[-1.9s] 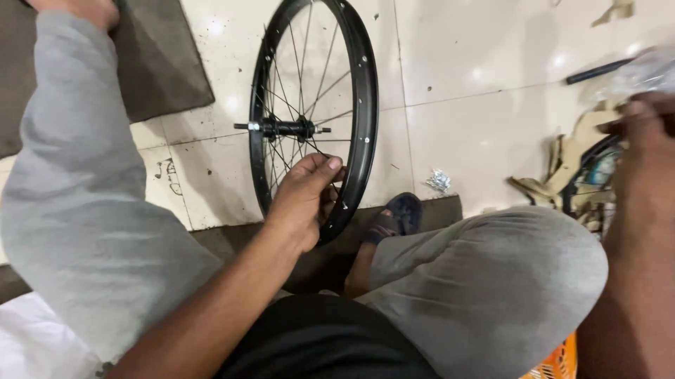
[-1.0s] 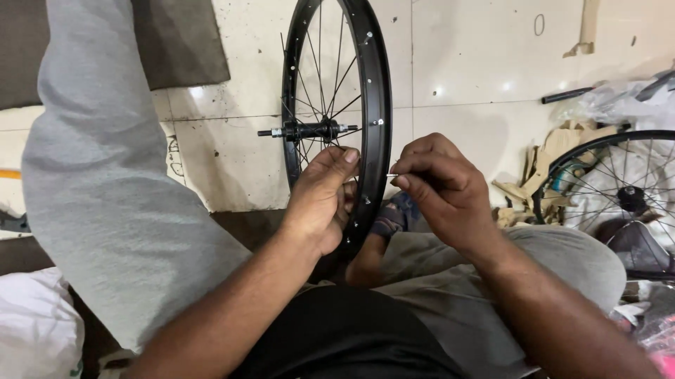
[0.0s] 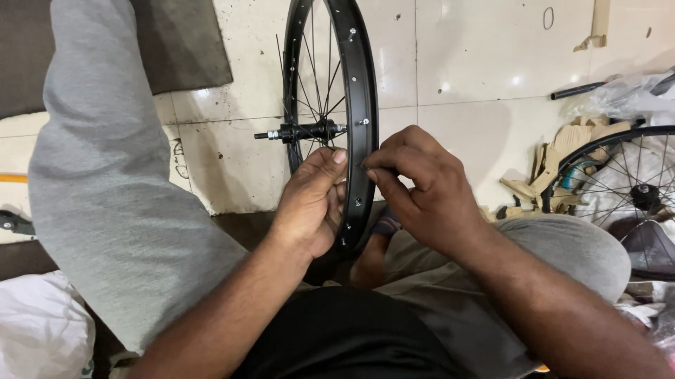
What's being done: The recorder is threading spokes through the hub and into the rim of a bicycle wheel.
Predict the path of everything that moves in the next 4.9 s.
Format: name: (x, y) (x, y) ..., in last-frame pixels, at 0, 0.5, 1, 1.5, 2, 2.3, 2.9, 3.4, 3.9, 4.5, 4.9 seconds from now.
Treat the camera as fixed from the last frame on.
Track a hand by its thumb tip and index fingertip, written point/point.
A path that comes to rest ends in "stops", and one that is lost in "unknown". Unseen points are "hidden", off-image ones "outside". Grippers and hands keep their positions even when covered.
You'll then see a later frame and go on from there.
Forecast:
black spoked bicycle wheel: (329, 126) (327, 127) (327, 130) (319, 128) (303, 129) (292, 122) (281, 121) (285, 123) (297, 133) stops
small silver spoke nipple: (364, 165) (358, 169) (359, 168) (356, 162) (363, 163) (372, 144) (363, 151) (363, 158) (363, 159) (362, 155) (373, 149)
left hand: (338, 151)/(339, 163) (340, 151)/(340, 165) (341, 150)/(343, 159) (331, 150)/(344, 154) (358, 163)/(349, 164) (358, 148)/(361, 144) (360, 150)/(365, 145) (363, 156)/(366, 149) (363, 151)/(371, 142) (365, 148)/(376, 139) (366, 148)/(377, 142)
right hand: (370, 172)/(368, 165) (363, 172)/(362, 165) (363, 173)/(366, 163) (361, 164)/(367, 155) (368, 165)/(372, 155) (382, 146)/(378, 144) (372, 151)/(369, 144) (378, 156)/(375, 146) (368, 153)/(367, 155) (372, 154)/(371, 150) (380, 152)/(385, 144)

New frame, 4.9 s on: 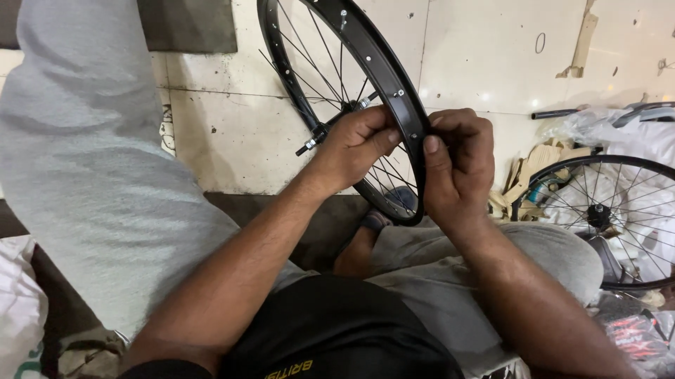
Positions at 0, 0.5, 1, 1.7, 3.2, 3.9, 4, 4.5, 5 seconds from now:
black spoked bicycle wheel: (344, 108) (348, 110) (346, 110) (347, 112) (348, 108) (353, 119) (355, 121) (350, 115) (357, 120)
small silver spoke nipple: (415, 136) (417, 136) (417, 135) (416, 135) (411, 145) (422, 135) (425, 138) (424, 136) (428, 145)
left hand: (400, 136)/(409, 132) (409, 142)/(414, 124) (404, 135)/(414, 129) (404, 135)/(412, 131) (397, 134)/(383, 87) (422, 171)/(423, 148) (424, 177)/(417, 161) (427, 173)/(419, 157) (431, 182)/(424, 159)
right hand: (433, 137)/(440, 129) (435, 137)/(444, 129) (434, 137)/(444, 129) (433, 137)/(441, 129) (429, 145)/(442, 115) (434, 132)/(444, 119) (435, 130)/(448, 113) (447, 132)/(433, 132) (436, 138)/(439, 139)

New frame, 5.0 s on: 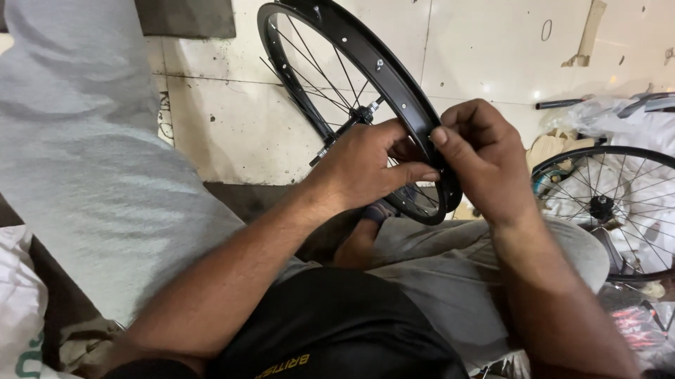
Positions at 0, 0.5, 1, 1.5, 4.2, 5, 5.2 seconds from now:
black spoked bicycle wheel: (356, 112) (358, 122) (359, 141) (362, 141) (357, 88) (363, 157) (356, 91)
small silver spoke nipple: (430, 138) (409, 162) hidden hidden hidden hidden hidden
left hand: (433, 177)/(426, 152) (406, 139)/(373, 92) (390, 161)/(396, 113) (394, 160)/(401, 109) outside (409, 245)/(408, 236) (369, 175)/(367, 173)
right hand: (439, 130)/(442, 132) (420, 153)/(424, 144) (417, 137)/(419, 105) (414, 137)/(421, 110) (372, 218)/(370, 199) (506, 134)/(508, 125) (499, 134)/(501, 124)

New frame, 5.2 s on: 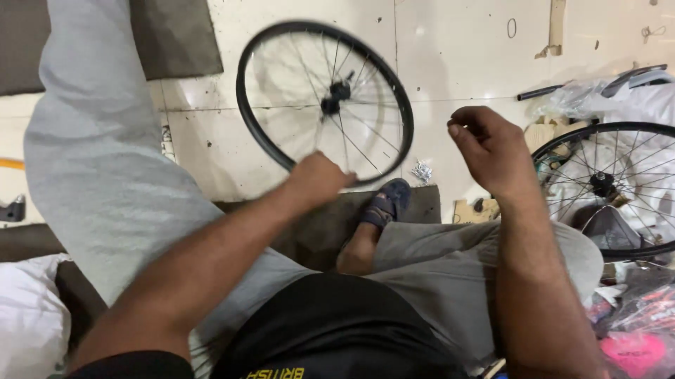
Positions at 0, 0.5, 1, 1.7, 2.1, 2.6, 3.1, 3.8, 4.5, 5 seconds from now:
black spoked bicycle wheel: (326, 103) (322, 64) (330, 63) (347, 133) (341, 137) (357, 154) (352, 144) (350, 132) (346, 138) (328, 143)
left hand: (346, 181)/(346, 179) (306, 151)/(318, 145) (326, 159)/(315, 145) (380, 192)/(387, 174) (379, 185)/(381, 182) (376, 181)/(376, 179) (375, 176)/(375, 174) (369, 163)/(367, 165) (369, 167)/(365, 169) (357, 166)/(354, 167)
right hand: (452, 128)/(457, 119) (425, 142)/(434, 130) (400, 153)/(407, 144) (421, 129)/(444, 89) (407, 126)/(428, 90) (415, 128)/(424, 96) (440, 161)/(438, 157) (405, 177)/(409, 173) (423, 174)/(425, 177) (566, 131)/(564, 127)

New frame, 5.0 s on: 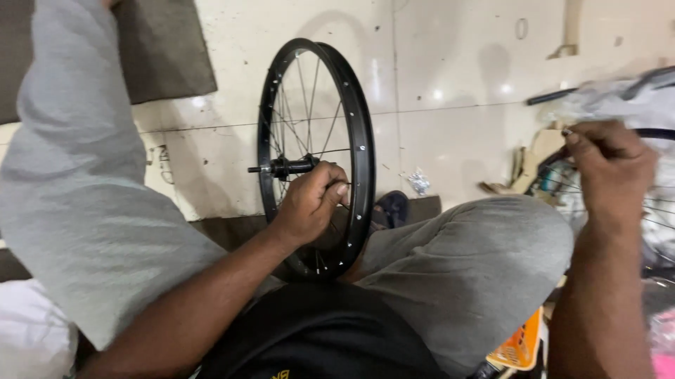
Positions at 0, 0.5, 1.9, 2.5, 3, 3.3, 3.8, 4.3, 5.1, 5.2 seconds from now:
black spoked bicycle wheel: (316, 162) (320, 166) (318, 163) (315, 163) (315, 160) (317, 160) (320, 161) (316, 162) (327, 142) (313, 116)
small silver spoke nipple: (566, 131) (372, 190) (363, 194) (360, 194) (363, 193) (365, 193) (369, 192) (369, 194) hidden hidden
left hand: (346, 184)/(344, 185) (349, 190)/(346, 190) (351, 195)/(358, 191) (353, 192)/(359, 198) (352, 195)/(359, 191) (352, 195)/(362, 191) (354, 192)/(358, 191) (363, 193)/(370, 191) (370, 215)/(379, 201) (343, 196)/(352, 191)
right hand: (572, 140)/(569, 136) (379, 195)/(376, 187) (371, 206)/(371, 188) (372, 203)/(373, 191) (375, 203)/(376, 192) (377, 203)/(377, 193) (384, 179)/(390, 166) (391, 174)/(392, 174) (427, 138)/(433, 127) (427, 136)/(433, 127)

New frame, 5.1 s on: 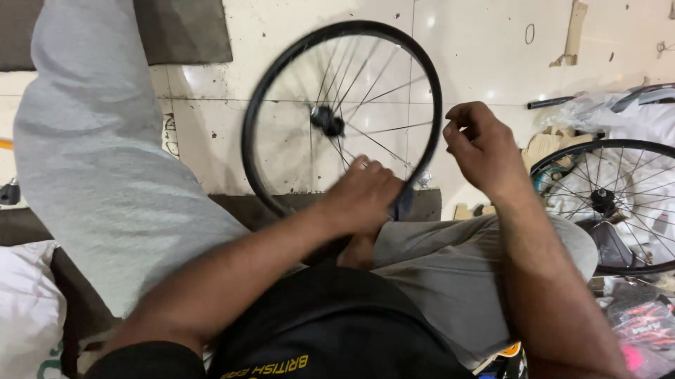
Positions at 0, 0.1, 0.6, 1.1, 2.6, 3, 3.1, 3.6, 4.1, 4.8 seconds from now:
black spoked bicycle wheel: (341, 126) (326, 100) (301, 60) (302, 62) (299, 69) (291, 68) (289, 67) (289, 65) (292, 62) (300, 66)
left hand: (380, 202)/(390, 188) (351, 182)/(360, 178) (309, 152)/(306, 151) (318, 130)/(311, 133) (306, 112)/(311, 113) (313, 114)/(314, 110) (317, 112)/(317, 107) (314, 114)/(318, 107) (308, 130)/(312, 133) (314, 154)/(311, 158)
right hand: (447, 127)/(452, 117) (446, 125)/(450, 117) (371, 99)/(373, 85) (357, 92)/(361, 78) (371, 74)/(372, 78) (371, 100)/(374, 83) (353, 117)/(359, 97) (344, 110)/(321, 121) (320, 120)/(320, 130) (313, 134)/(318, 136)

